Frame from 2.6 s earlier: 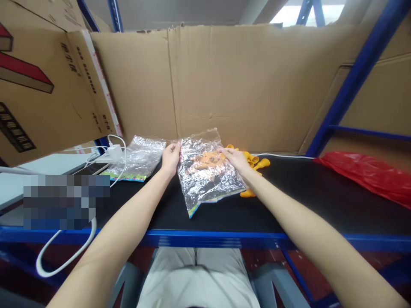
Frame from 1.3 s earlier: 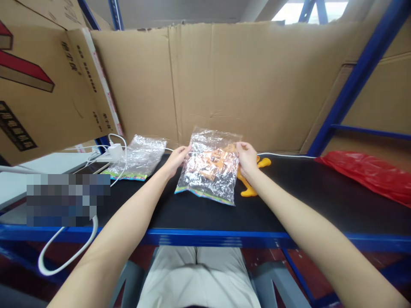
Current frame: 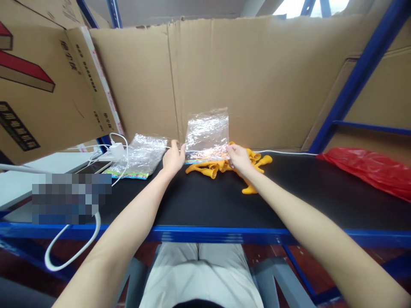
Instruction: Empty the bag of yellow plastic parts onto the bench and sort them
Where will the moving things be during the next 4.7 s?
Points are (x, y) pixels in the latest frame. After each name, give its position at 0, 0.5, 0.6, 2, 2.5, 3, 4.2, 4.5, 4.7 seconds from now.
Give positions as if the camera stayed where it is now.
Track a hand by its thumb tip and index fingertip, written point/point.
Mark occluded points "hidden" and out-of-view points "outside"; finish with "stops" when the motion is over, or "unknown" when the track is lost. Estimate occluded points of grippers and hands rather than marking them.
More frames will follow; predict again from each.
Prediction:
clear plastic bag with colorful header: (207, 138) (213, 134) (214, 133) (136, 154) (137, 151) stops
short yellow plastic limb piece: hidden hidden hidden hidden hidden hidden (209, 156) (213, 151) (217, 153)
left hand: (184, 145)/(180, 144) (197, 159)/(214, 150) (193, 155)/(209, 146) (149, 177)/(153, 163) (166, 163)/(157, 161) unknown
right hand: (225, 143)/(227, 152) (228, 143)/(225, 148) (227, 143)/(223, 147) (213, 168)/(213, 168) (212, 169)/(212, 167) (203, 180)/(202, 169) (211, 160)/(210, 155) (219, 155)/(217, 148) (216, 157)/(213, 151)

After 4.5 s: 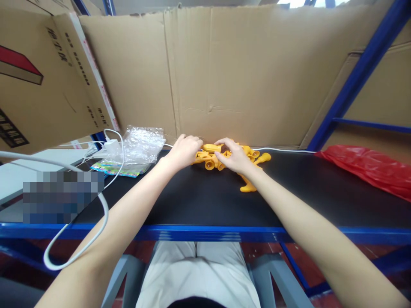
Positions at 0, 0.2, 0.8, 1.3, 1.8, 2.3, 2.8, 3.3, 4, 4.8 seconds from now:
small yellow T-handle tool: hidden hidden hidden hidden (200, 155) (174, 149) (167, 155) (171, 152) stops
short yellow plastic limb piece: (211, 148) (215, 151) (208, 151) (207, 152) (207, 150) (222, 148) stops
left hand: (199, 149)/(201, 149) (201, 151)/(204, 152) (201, 154)/(203, 155) (201, 158)/(202, 159) (200, 160)/(206, 157) (173, 152)/(178, 150) (170, 162)/(176, 162) (174, 163)/(173, 161) (168, 161)/(170, 157) (168, 161)/(171, 156)
right hand: (217, 152)/(215, 146) (214, 154)/(211, 148) (213, 153)/(208, 150) (210, 158)/(205, 153) (210, 159)/(206, 157) (223, 152)/(221, 146) (221, 155)/(219, 148) stops

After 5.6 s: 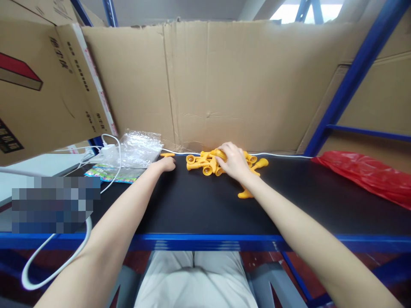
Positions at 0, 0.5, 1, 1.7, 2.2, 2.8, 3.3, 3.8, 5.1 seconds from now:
short yellow plastic limb piece: (220, 154) (249, 142) (260, 154) (253, 153) stops
long yellow plastic limb piece: (260, 163) (260, 163) (260, 163) (260, 163) (260, 163) (275, 177) (236, 152) (207, 158) (208, 159)
left hand: (171, 167)/(176, 163) (171, 166)/(177, 160) (174, 166)/(179, 161) (176, 165)/(181, 162) (176, 165)/(181, 162) (176, 161)/(182, 159) (188, 152)/(193, 140) (204, 163)/(207, 158) (201, 161)/(203, 161)
right hand: (218, 157)/(217, 152) (253, 139)/(256, 137) (262, 149)/(265, 149) (258, 152)/(257, 149) (263, 161)/(258, 162) (267, 176)/(265, 175) (245, 158)/(247, 157) (210, 163)/(211, 164) (210, 160)/(209, 158)

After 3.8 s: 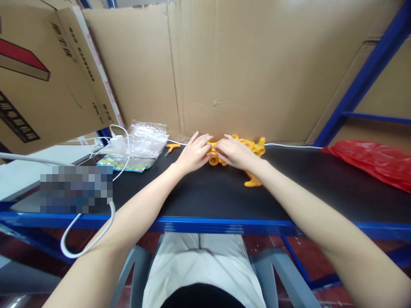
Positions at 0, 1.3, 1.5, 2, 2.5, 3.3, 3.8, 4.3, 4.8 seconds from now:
left hand: (211, 152)/(214, 147) (208, 151)/(210, 151) (208, 150)/(210, 151) (211, 150)/(215, 140) (204, 150)/(207, 135) (204, 149)/(205, 141) (202, 148)/(200, 129) (202, 148)/(203, 128) (199, 146)/(205, 125)
right hand: (217, 152)/(217, 153) (217, 150)/(215, 148) (217, 150)/(215, 148) (218, 152)/(216, 150) (220, 152)/(218, 149) (220, 147)/(217, 142) (219, 150)/(216, 144) stops

